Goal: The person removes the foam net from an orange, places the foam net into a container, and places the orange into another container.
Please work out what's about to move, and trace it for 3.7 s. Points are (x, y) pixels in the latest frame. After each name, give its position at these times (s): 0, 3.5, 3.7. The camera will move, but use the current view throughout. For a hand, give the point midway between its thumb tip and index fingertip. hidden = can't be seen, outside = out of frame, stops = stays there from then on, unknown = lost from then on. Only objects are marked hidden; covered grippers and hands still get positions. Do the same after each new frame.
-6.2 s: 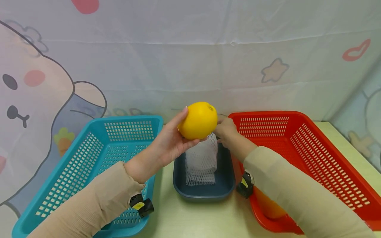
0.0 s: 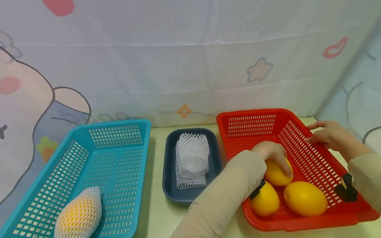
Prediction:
yellow-orange fruit: (278, 171) (268, 169) (268, 169)
left hand: (282, 164) (155, 146) unknown

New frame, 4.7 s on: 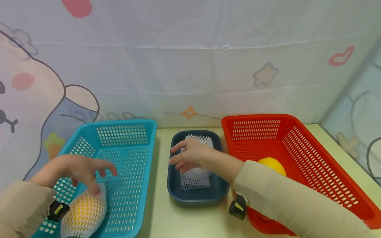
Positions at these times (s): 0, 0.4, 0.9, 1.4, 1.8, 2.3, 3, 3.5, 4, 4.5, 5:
yellow-orange fruit: (85, 213) (84, 212) (84, 213) (85, 214) (85, 215) (87, 214) (93, 209) (99, 192) (112, 175) (137, 167) (152, 157)
white foam net: (85, 212) (84, 212) (84, 213) (85, 215) (85, 215) (87, 214) (93, 210) (98, 195) (112, 178) (136, 170) (152, 160)
left hand: (112, 181) (101, 191) (99, 198) (100, 204) (100, 208) (99, 208) (105, 202) (110, 189) (121, 172) (141, 165) (154, 154)
right hand: (170, 154) (154, 166) (144, 172) (144, 172) (144, 172) (144, 172) (143, 172) (143, 172) (143, 171) (143, 171) (146, 166)

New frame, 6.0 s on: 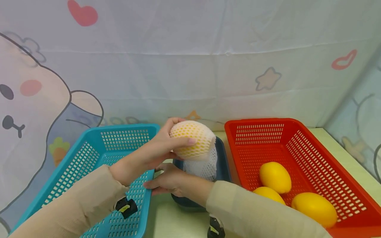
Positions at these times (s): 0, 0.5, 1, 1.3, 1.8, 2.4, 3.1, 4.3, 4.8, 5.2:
yellow-orange fruit: (190, 139) (188, 128) (187, 127) (192, 131) (195, 133) (196, 133) (197, 134) (199, 135) (197, 133) (197, 132)
white foam net: (193, 140) (188, 128) (187, 126) (192, 130) (196, 131) (198, 130) (199, 130) (201, 129) (200, 126) (201, 124)
left hand: (189, 129) (181, 119) (178, 117) (184, 121) (188, 121) (190, 122) (190, 124) (192, 125) (191, 123) (191, 120)
right hand: (151, 172) (171, 152) (188, 130) (189, 126) (192, 123) (197, 120) (200, 119) (207, 113) (206, 112) (196, 120)

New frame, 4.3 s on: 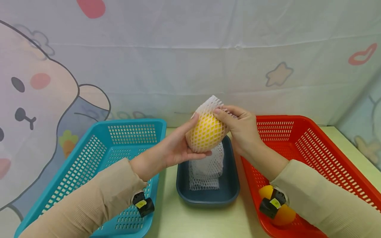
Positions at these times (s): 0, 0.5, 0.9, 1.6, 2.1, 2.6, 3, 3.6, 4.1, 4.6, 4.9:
white foam net: (208, 125) (207, 122) (207, 120) (205, 119) (206, 120) (208, 118) (207, 117) (206, 114) (207, 113) (208, 110) (208, 108)
right hand: (215, 109) (213, 108) (203, 116) (206, 112) (208, 109) (207, 112) (203, 115) (205, 109) (206, 107) (207, 108) (202, 116)

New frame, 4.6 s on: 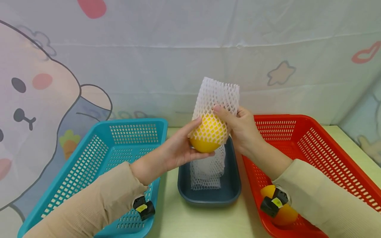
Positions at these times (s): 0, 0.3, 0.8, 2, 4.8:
white foam net: (214, 109) (213, 107) (213, 104) (226, 95) (213, 154)
right hand: (213, 107) (208, 115) (211, 110) (222, 99) (215, 127)

